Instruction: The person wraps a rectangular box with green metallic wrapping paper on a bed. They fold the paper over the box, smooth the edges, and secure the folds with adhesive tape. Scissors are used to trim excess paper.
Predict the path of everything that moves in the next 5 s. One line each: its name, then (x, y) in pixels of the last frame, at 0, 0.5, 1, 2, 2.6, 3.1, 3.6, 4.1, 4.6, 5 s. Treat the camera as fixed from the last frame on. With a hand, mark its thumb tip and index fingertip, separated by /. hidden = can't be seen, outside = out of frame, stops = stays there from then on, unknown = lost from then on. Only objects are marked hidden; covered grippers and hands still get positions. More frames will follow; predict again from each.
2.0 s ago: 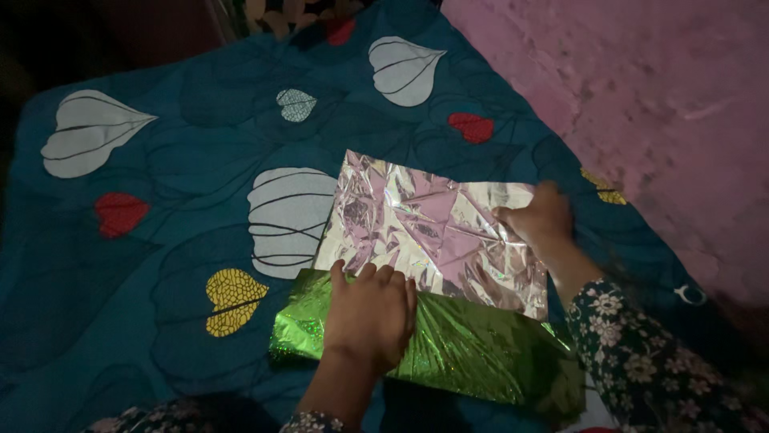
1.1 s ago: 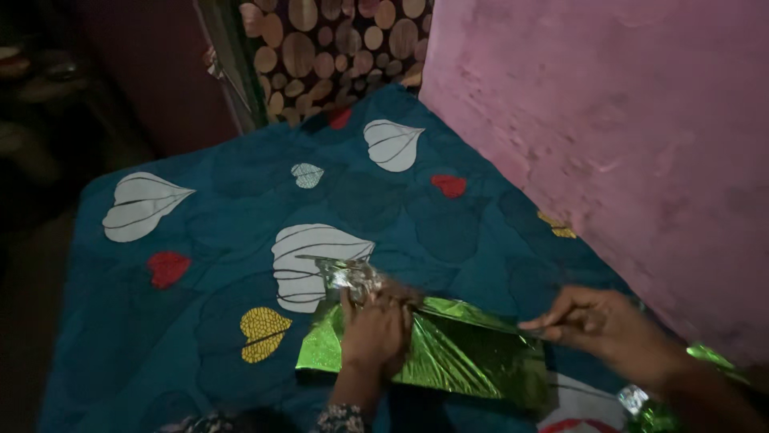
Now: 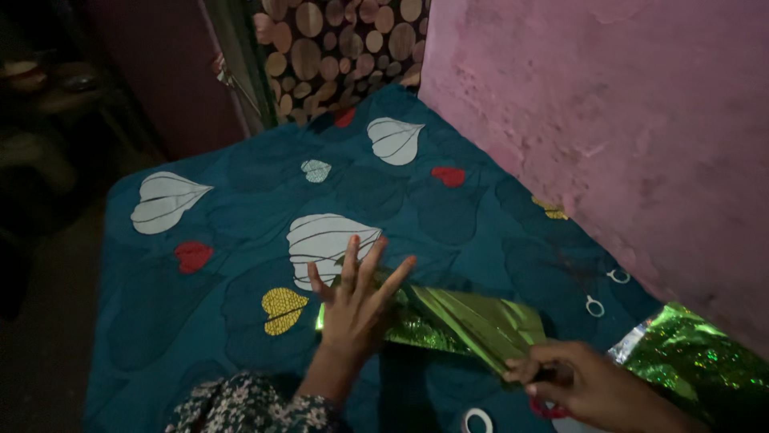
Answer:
box in green metallic wrapping paper: (433, 321) (433, 332) (422, 333) (421, 335) (424, 339) (427, 337) stops
left hand: (401, 305)/(410, 261) (351, 352)/(351, 352) (366, 375)/(360, 369) (333, 296)/(321, 313) (323, 314)/(309, 309) (434, 315)/(427, 281) (438, 359)/(435, 305) (405, 394)/(414, 329) (401, 387)/(405, 348) (401, 366)/(402, 339)
right hand: (528, 390)/(524, 385) (521, 407)/(499, 387) (509, 417)/(501, 399) (428, 339)/(422, 304) (428, 342)/(424, 305) (434, 345)/(434, 315) (437, 375)/(439, 315) (451, 418)/(447, 327) (461, 416)/(457, 332) (466, 387)/(469, 374)

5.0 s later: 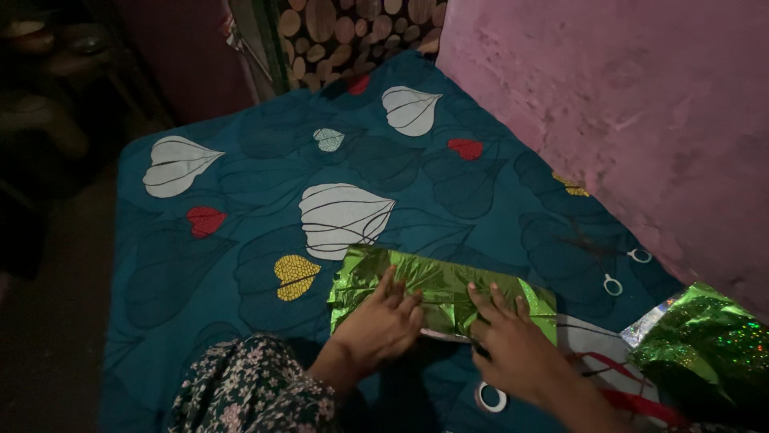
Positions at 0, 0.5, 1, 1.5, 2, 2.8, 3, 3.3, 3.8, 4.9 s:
box in green metallic wrapping paper: (442, 301) (443, 303) (441, 282) (451, 295) (440, 284) (450, 271) (447, 265) (447, 269) (443, 270) (440, 272)
left hand: (412, 332)/(413, 306) (410, 322)/(419, 308) (404, 285)/(410, 284) (419, 274)/(428, 252) (420, 264)/(424, 250) (404, 275)/(417, 267) (397, 276)/(414, 265) (395, 289)/(418, 268) (345, 291)/(368, 269) (422, 288)/(471, 274)
right hand: (477, 355)/(480, 342) (475, 370)/(467, 302) (492, 315)/(463, 280) (487, 291)/(499, 293) (485, 330)/(494, 282) (495, 299)/(485, 267) (497, 295)/(487, 270) (498, 297)/(463, 270) (510, 305)/(465, 277) (534, 324)/(518, 295)

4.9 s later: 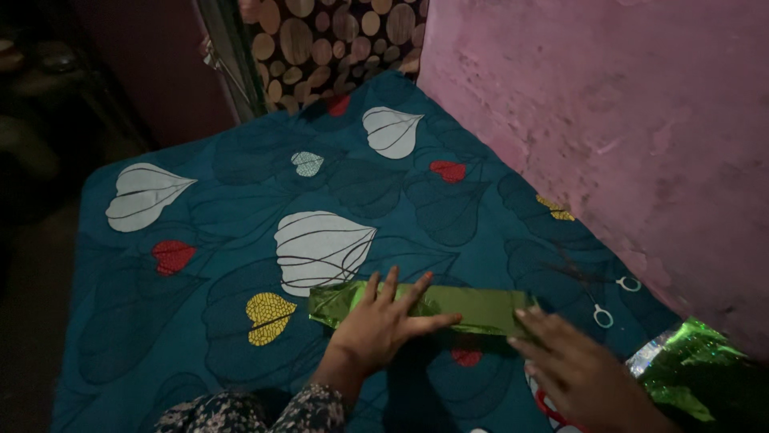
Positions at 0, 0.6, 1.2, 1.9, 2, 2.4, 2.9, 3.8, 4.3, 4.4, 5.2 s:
box in green metallic wrapping paper: (428, 310) (425, 307) (424, 303) (428, 302) (427, 298) (433, 285) (431, 296) (427, 319) (431, 328) stops
left hand: (409, 327)/(460, 312) (411, 329)/(454, 312) (415, 334)/(448, 311) (413, 323)/(453, 302) (407, 311)/(449, 291) (397, 280)/(432, 246) (408, 273)/(422, 257) (414, 279)/(409, 275) (423, 284)/(409, 292) (423, 282)/(413, 284) (405, 276)/(409, 273)
right hand: (528, 366)/(510, 334) (461, 338)/(448, 289) (473, 332)/(451, 292) (476, 322)/(449, 289) (473, 310)/(449, 281) (470, 259)/(454, 251) (463, 269)/(455, 272) (465, 287)/(460, 287) (450, 306)/(452, 286) (437, 335)/(438, 283) (423, 335)/(432, 295)

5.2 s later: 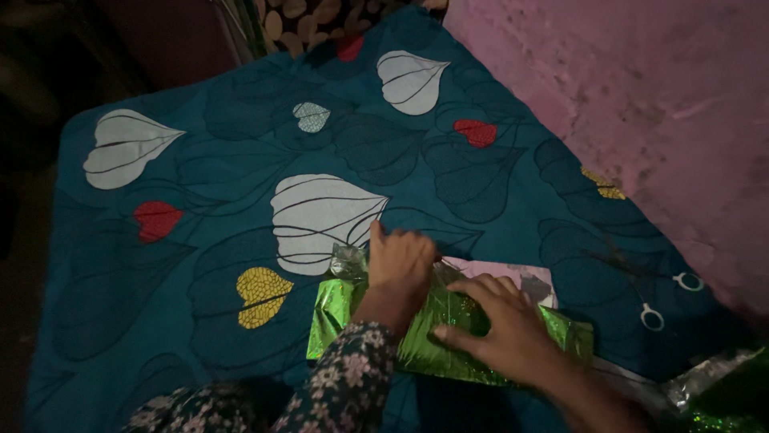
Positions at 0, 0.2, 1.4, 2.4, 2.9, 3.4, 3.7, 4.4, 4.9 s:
box in green metallic wrapping paper: (445, 327) (444, 334) (438, 335) (449, 342) (455, 341) (459, 342) (452, 343) (451, 341) (461, 338)
small white and red tape roll: outside outside outside outside outside outside outside (527, 372) (527, 276)
left hand: (419, 262)/(423, 258) (417, 282)/(423, 270) (409, 294)/(419, 273) (415, 334)/(406, 300) (423, 332)/(419, 316) (443, 336)/(448, 288) (441, 337)/(448, 290) (442, 340)/(449, 289) (458, 283)/(449, 265)
right hand: (437, 337)/(449, 288) (446, 314)/(468, 250) (450, 314)/(499, 292) (510, 337)/(503, 309) (512, 343)/(508, 307) (530, 346)/(521, 311) (521, 408)/(522, 392) (549, 382)/(535, 378) (554, 280)/(535, 280)

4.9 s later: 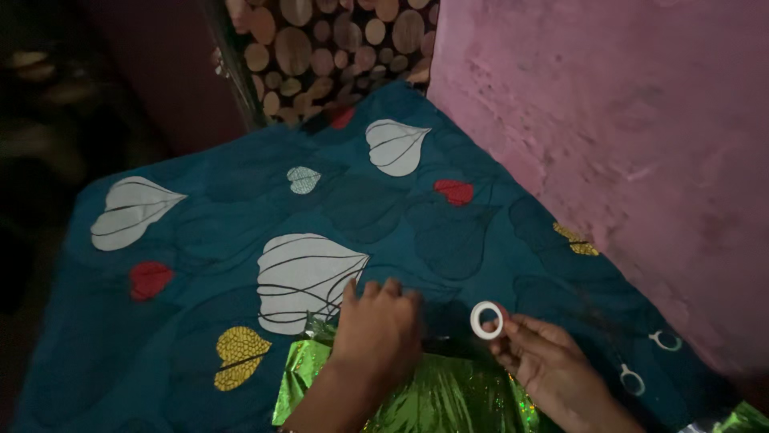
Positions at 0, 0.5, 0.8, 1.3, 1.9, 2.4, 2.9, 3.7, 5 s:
box in green metallic wrapping paper: (415, 382) (394, 364) stops
small white and red tape roll: (488, 320) (473, 314) (469, 317) (480, 328) (473, 318) (476, 341) (465, 328) (469, 349) (475, 333)
left hand: (413, 327)/(408, 309) (469, 314)/(467, 292) (463, 314)/(474, 308) (469, 318)/(484, 324) (465, 324)/(465, 345) (465, 325)/(473, 322) (454, 302)/(474, 318) (471, 326)/(475, 350) (465, 331)/(472, 323)
right hand: (512, 324)/(495, 324) (496, 307)/(481, 319) (501, 303)/(485, 317) (493, 312)/(484, 319) (479, 333)/(473, 310) (491, 317)/(474, 316) (492, 318)/(472, 317) (491, 349)/(478, 346) (490, 349)/(475, 348)

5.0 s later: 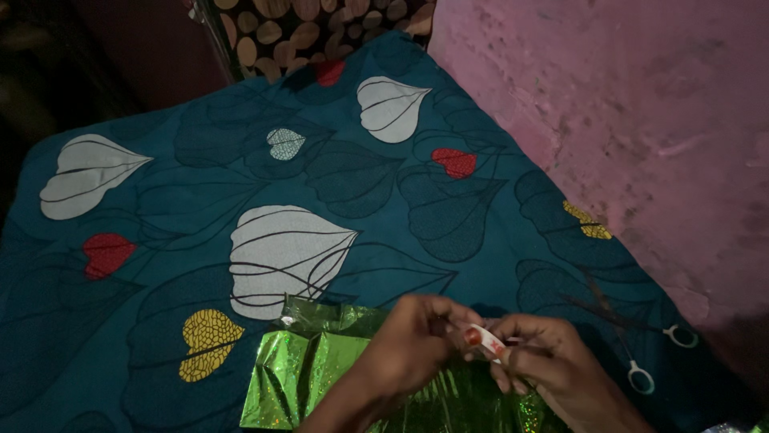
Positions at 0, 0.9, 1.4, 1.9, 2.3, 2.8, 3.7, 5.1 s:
small white and red tape roll: (485, 342) (485, 339) (487, 339) (474, 338) (469, 339) (475, 345) (466, 330) (468, 330)
left hand: (474, 341)/(483, 331) (472, 328)/(485, 321) (469, 338)/(479, 327) (449, 345)/(468, 330) (455, 339)/(463, 324) (471, 351)/(463, 341) stops
right hand: (502, 358)/(484, 356) (502, 358)/(480, 353) (501, 343)/(488, 352) (498, 350)/(479, 340) (480, 348)/(471, 346) (488, 349)/(467, 348) (490, 343)/(494, 328) (487, 347)/(493, 330)

